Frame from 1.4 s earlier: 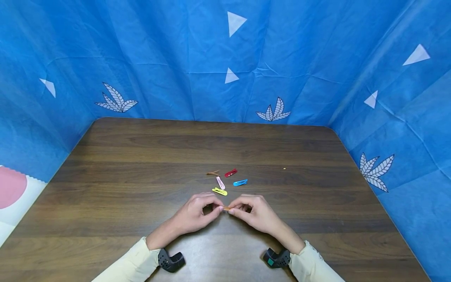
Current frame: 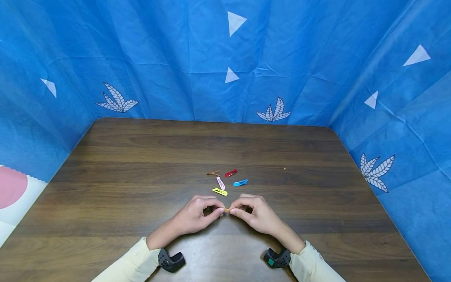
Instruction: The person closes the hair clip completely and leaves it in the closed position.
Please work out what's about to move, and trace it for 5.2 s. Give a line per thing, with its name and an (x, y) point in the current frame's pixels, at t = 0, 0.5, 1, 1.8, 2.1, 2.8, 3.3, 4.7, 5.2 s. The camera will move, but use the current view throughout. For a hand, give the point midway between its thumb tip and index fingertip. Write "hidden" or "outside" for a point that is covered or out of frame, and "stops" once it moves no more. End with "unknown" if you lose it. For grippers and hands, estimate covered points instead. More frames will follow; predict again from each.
orange hair clip: (227, 211) (227, 208) (227, 207) (228, 206) (228, 204) (228, 204) (228, 204) (245, 188) (257, 180)
right hand: (229, 214) (229, 212) (230, 210) (230, 209) (230, 208) (230, 208) (230, 207) (247, 191) (261, 182)

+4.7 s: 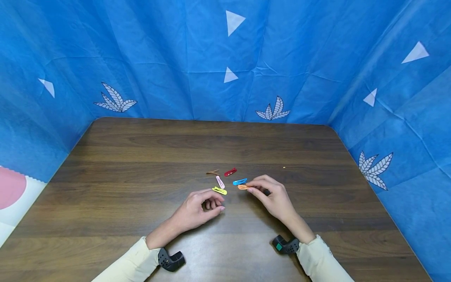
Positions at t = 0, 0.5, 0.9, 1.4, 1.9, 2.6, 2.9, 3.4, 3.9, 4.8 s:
orange hair clip: (245, 187) (257, 179) (261, 177) stops
right hand: (247, 190) (261, 181) (264, 179) (268, 179) (268, 179) (269, 178) (264, 178) (257, 180) (251, 182) (243, 184)

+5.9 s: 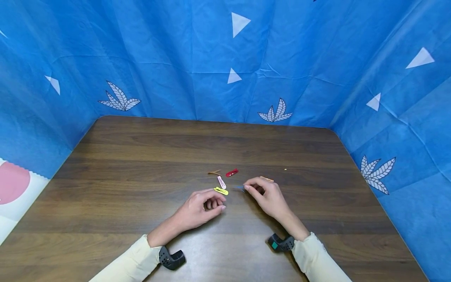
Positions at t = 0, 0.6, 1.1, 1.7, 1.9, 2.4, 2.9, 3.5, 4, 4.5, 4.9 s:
blue hair clip: (240, 187) (234, 198) (230, 204) (230, 205) (230, 206) (230, 207) stops
right hand: (244, 189) (239, 198) (235, 205) (233, 208) (233, 209) (231, 212) stops

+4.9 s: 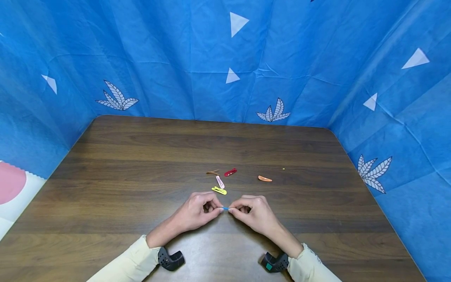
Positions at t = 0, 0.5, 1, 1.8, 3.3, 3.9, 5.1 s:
blue hair clip: (226, 208) (226, 207) (226, 206) (226, 205) (243, 194) (257, 185) (264, 183)
right hand: (228, 213) (229, 211) (229, 209) (229, 206) (246, 197) (261, 188) (268, 186)

